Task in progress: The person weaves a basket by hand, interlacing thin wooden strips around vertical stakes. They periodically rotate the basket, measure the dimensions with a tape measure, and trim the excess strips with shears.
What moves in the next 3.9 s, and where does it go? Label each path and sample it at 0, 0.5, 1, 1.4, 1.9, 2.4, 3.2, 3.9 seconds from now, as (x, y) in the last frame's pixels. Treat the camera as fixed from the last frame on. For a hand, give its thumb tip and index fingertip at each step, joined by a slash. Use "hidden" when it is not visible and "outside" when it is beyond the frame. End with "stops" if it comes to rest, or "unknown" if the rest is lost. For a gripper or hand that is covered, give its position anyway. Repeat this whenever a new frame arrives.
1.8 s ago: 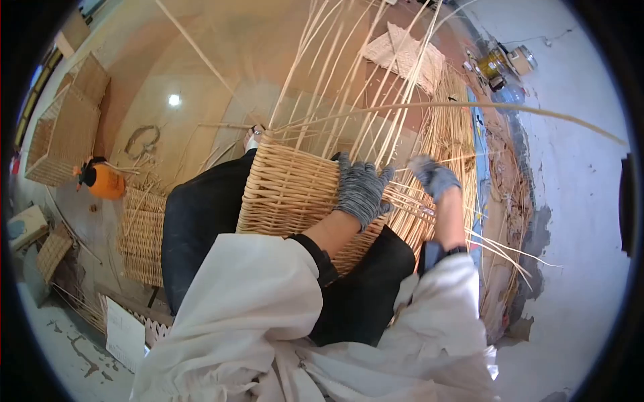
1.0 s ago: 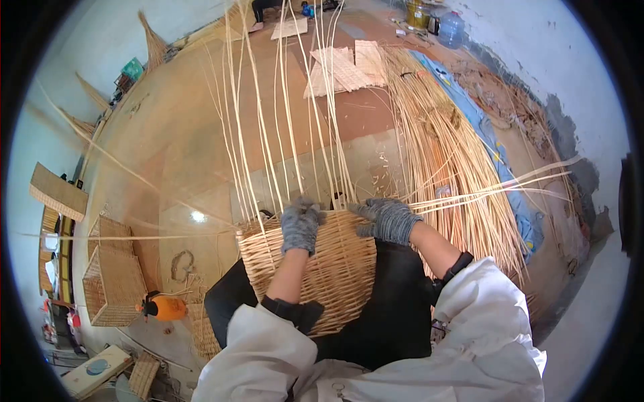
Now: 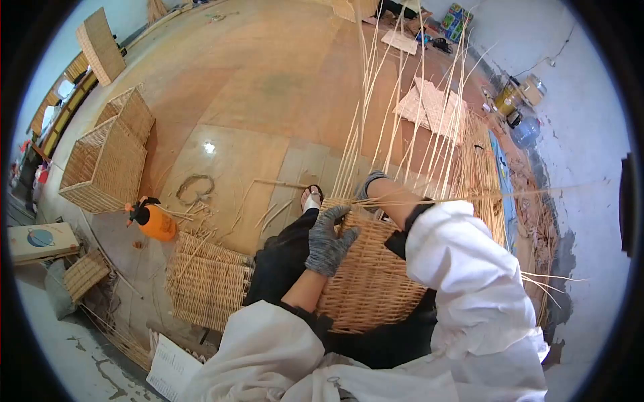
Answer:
wicker basket with upright stakes: (370, 266) (376, 266) (375, 270) (387, 271) (392, 272) (390, 271) (384, 259) (376, 274)
thin wooden weaving strip: (458, 196) (479, 145) (432, 110) (472, 207) (509, 194) (495, 219) (444, 151) (418, 193)
left hand: (357, 231)/(346, 210) (359, 232)/(348, 211) (358, 231)/(344, 215) (388, 245)/(385, 218) (397, 238)/(390, 219) (398, 221)/(393, 216) (436, 246)/(423, 216) (365, 229)/(350, 205)
right hand: (376, 204)/(375, 200) (413, 229)/(402, 221) (397, 199)/(398, 196) (412, 209)/(408, 206) (451, 220)/(449, 221) (445, 223)/(440, 222) (440, 188)/(447, 174) (391, 241)/(389, 230)

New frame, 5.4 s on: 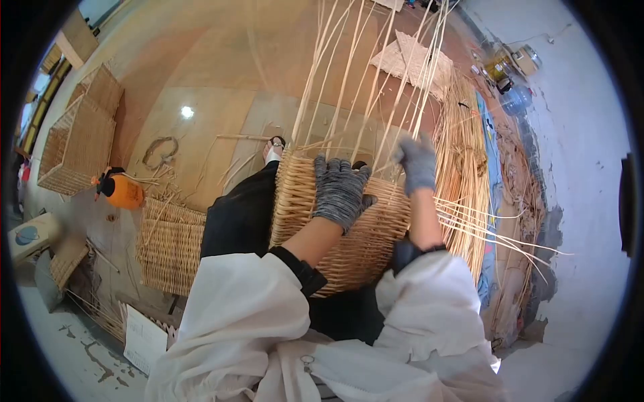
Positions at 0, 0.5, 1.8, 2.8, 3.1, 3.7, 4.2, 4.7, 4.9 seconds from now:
wicker basket with upright stakes: (337, 221) (339, 213) (324, 219) (305, 218) (296, 215) (330, 213) (332, 216) (336, 216) (335, 212)
thin wooden weaving strip: (387, 136) (232, 94) (409, 131) (166, 159) (381, 90) (385, 151) (420, 107) (434, 133) (437, 100)
left hand: (374, 197)/(364, 169) (411, 211)/(402, 186) (307, 178)/(290, 158) (304, 167)/(294, 156) (300, 166)/(279, 149) (311, 164)/(296, 139) (347, 189)/(339, 160) (383, 197)/(383, 168) (392, 198)/(386, 172)
right hand: (403, 145)/(410, 136) (429, 197)/(431, 197) (343, 192)/(345, 182) (268, 158)/(274, 155) (273, 155)/(280, 148) (351, 124)/(347, 129) (376, 141)/(371, 134) (422, 162)/(425, 150) (418, 139)/(424, 124)

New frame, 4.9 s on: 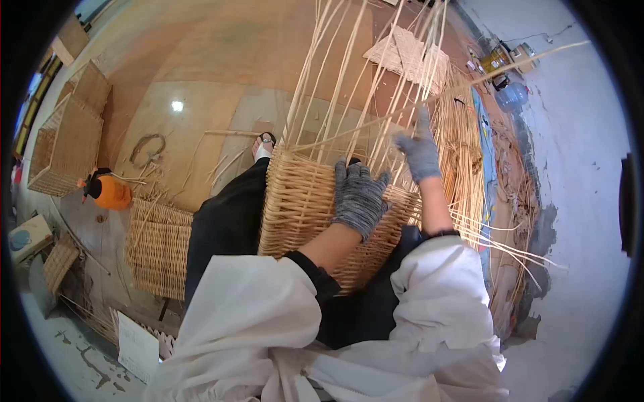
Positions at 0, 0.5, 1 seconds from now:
wicker basket with upright stakes: (327, 216) (305, 228) (293, 223)
thin wooden weaving strip: (438, 97) (421, 126) (332, 70)
left hand: (387, 202)/(381, 174) (305, 179)/(288, 155) (298, 172)/(283, 148)
right hand: (416, 139)/(423, 122) (336, 167)/(343, 162) (278, 135)/(290, 137)

